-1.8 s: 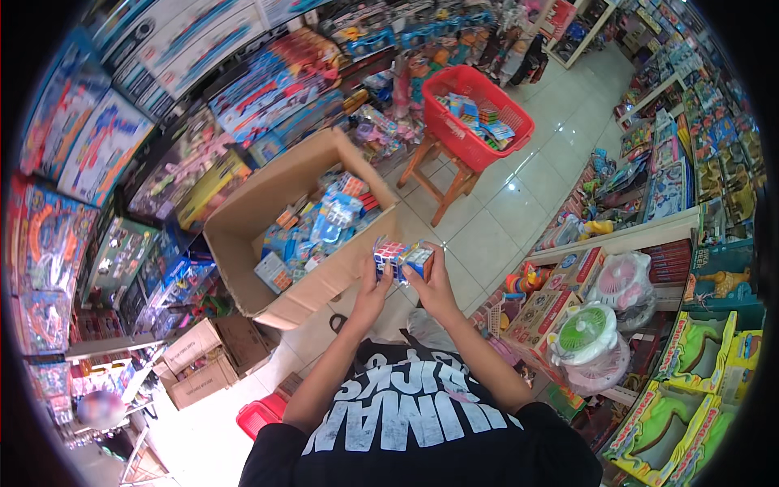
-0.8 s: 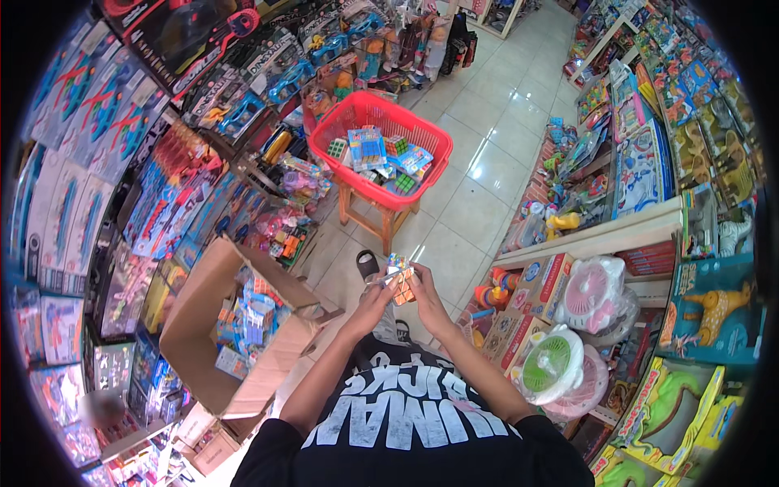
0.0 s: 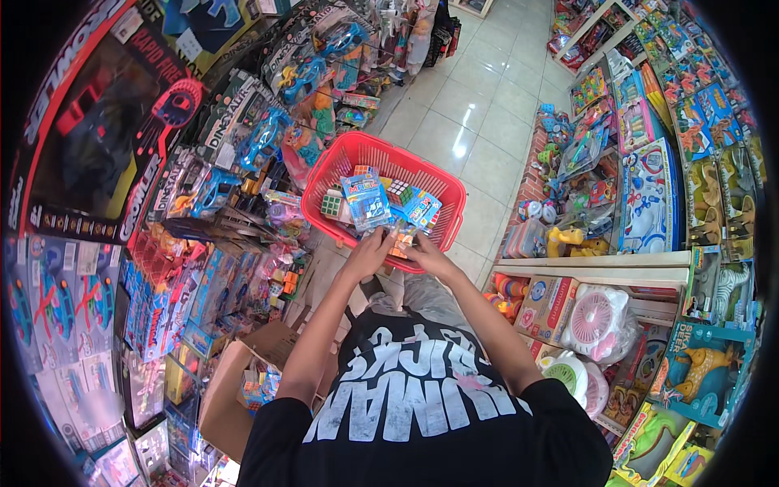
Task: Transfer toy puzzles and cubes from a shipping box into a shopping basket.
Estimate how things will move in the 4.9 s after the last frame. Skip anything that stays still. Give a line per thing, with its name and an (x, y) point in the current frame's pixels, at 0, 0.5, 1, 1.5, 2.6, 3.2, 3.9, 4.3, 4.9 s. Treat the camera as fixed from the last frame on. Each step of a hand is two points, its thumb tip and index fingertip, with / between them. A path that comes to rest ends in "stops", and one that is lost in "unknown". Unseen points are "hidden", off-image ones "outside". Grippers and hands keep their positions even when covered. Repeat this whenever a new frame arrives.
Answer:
left hand: (393, 235)/(385, 234) (381, 251)/(380, 241) (380, 249)/(377, 239) (363, 272)/(357, 272) (387, 408)/(385, 405) (363, 416)/(366, 415) (285, 460)/(286, 456) (252, 439)/(249, 434) (307, 402)/(290, 382)
right hand: (400, 246)/(409, 229) (394, 256)/(401, 241) (399, 249)/(401, 233) (451, 264)/(452, 261) (461, 320)/(463, 321) (432, 340)/(434, 340) (361, 319)/(360, 317) (265, 380)/(257, 372) (302, 396)/(276, 375)

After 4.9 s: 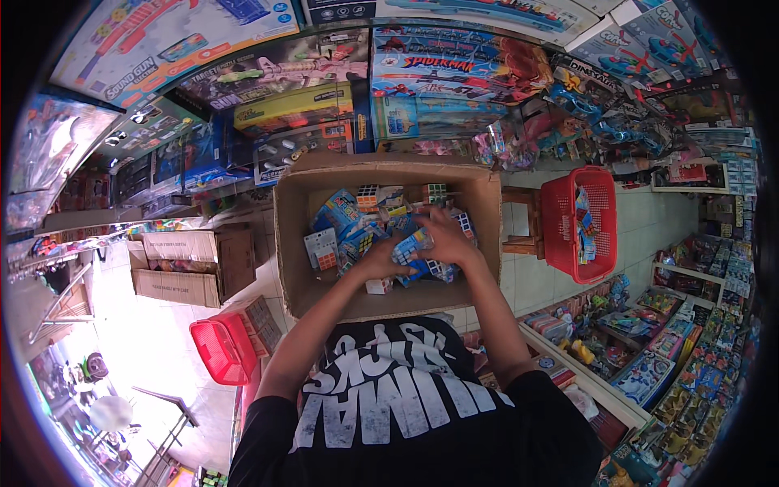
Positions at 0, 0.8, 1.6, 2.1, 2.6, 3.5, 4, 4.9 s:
blue Magic cube blister pack: (411, 248) (365, 205) (379, 278) (427, 336) (503, 339) (574, 309) (593, 277) (583, 252)
puzzle cube in clear bag: hidden (440, 205) (404, 318) (410, 360) (472, 354) (553, 318) (581, 263) (570, 238)
left hand: (413, 273)/(405, 241) (364, 235)/(356, 225) (370, 304)/(374, 279) (403, 358)/(399, 311) (465, 359)/(472, 317) (554, 321)/(546, 296) (577, 251)/(571, 240) (562, 237)/(574, 224)
right hand: (421, 264)/(418, 225) (447, 221)/(440, 213) (401, 333)/(420, 302) (411, 386)/(435, 357) (483, 376)/(508, 338) (560, 329)/(558, 312) (586, 283)/(588, 282) (563, 258)/(573, 255)

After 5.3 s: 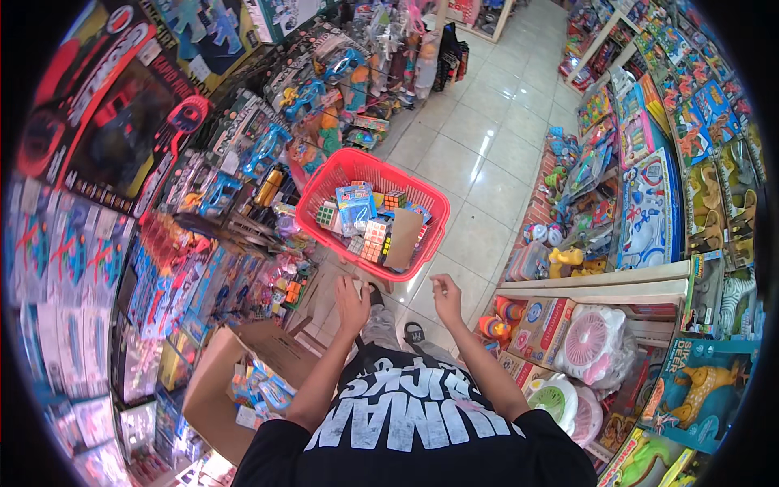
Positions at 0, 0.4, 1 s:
left hand: (365, 286)/(358, 280) (364, 367)/(363, 367) (363, 416)/(364, 413)
right hand: (434, 282)/(432, 279) (461, 351)/(463, 349) (441, 330)/(446, 335)

